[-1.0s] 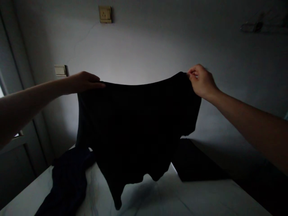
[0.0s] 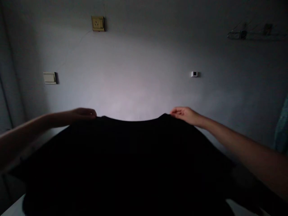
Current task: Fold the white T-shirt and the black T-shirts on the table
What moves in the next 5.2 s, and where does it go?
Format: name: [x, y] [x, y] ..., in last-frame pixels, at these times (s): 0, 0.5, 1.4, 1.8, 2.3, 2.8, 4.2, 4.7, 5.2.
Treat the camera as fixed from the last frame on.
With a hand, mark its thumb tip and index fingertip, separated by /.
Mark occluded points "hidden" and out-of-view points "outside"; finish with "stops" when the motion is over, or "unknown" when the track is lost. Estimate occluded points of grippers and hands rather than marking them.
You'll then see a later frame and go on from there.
black T-shirt: [133, 174] [133, 193] [134, 189] [132, 199] [132, 199] [132, 199] [127, 214] [130, 204] [130, 204]
left hand: [93, 118]/[93, 123] [111, 158]/[112, 159] [114, 151]/[115, 151] [121, 161]/[119, 157] [121, 168]/[118, 161] [101, 189]/[106, 180] unknown
right hand: [166, 121]/[167, 123] [150, 153]/[150, 155] [147, 148]/[146, 149] [144, 159]/[146, 154] [143, 163]/[146, 157] [154, 194]/[157, 181] outside outside/[146, 203] outside/[154, 205]

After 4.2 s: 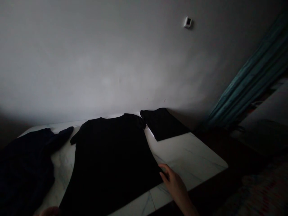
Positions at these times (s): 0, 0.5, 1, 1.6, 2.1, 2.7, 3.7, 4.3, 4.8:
black T-shirt: [112, 161] [114, 155] [114, 155] [114, 155] [120, 139] [119, 140] [118, 138] [110, 140] [111, 140]
right hand: [162, 172]/[158, 166] [127, 166]/[125, 151] [131, 163]/[132, 151] [119, 125]/[119, 124] [92, 125]/[95, 121] [92, 125]/[95, 120] [96, 122]/[97, 119] [142, 121]/[145, 118] [147, 115]/[147, 114]

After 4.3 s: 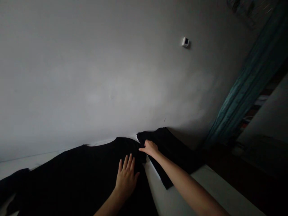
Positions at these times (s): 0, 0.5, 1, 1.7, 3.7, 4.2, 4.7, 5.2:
black T-shirt: [92, 186] [93, 189] [94, 188] [93, 187] outside outside [100, 211] [102, 201]
left hand: [135, 169]/[134, 157] [140, 173]/[136, 159] [142, 174]/[140, 161] [126, 169]/[130, 168] unknown
right hand: [141, 149]/[145, 145] [148, 140]/[147, 138] [128, 138]/[129, 136] [117, 149]/[117, 144] outside outside [35, 179]/[30, 177] [37, 173]/[28, 176]

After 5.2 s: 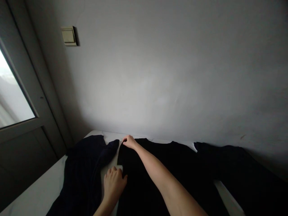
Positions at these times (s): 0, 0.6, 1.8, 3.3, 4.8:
black T-shirt: [166, 186] [179, 202] [173, 192] [172, 199] outside
left hand: [123, 176]/[120, 176] [144, 212]/[152, 198] [141, 152]/[144, 149] [142, 151]/[143, 144] outside
right hand: [124, 143]/[121, 143] [153, 142]/[150, 141] [151, 151]/[146, 151] [142, 162]/[143, 149] outside

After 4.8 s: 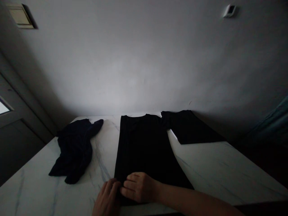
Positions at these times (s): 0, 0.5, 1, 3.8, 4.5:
black T-shirt: [146, 156] [146, 155] [145, 153] [141, 141] [139, 140]
left hand: [113, 195]/[122, 184] [108, 200]/[119, 192] [119, 179]/[125, 170] [157, 113]/[155, 114] [147, 113]/[144, 113]
right hand: [124, 193]/[124, 191] [128, 198]/[128, 197] [125, 157]/[123, 149] [163, 126]/[164, 121] [160, 143]/[157, 137]

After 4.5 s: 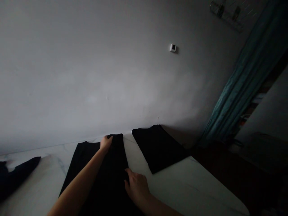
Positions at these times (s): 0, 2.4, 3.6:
black T-shirt: [99, 183] [95, 175] [101, 181]
left hand: [114, 137]/[112, 137] [119, 137]/[117, 134] [106, 142]/[105, 141]
right hand: [128, 182]/[125, 173] [121, 191]/[117, 181] [117, 154]/[118, 146]

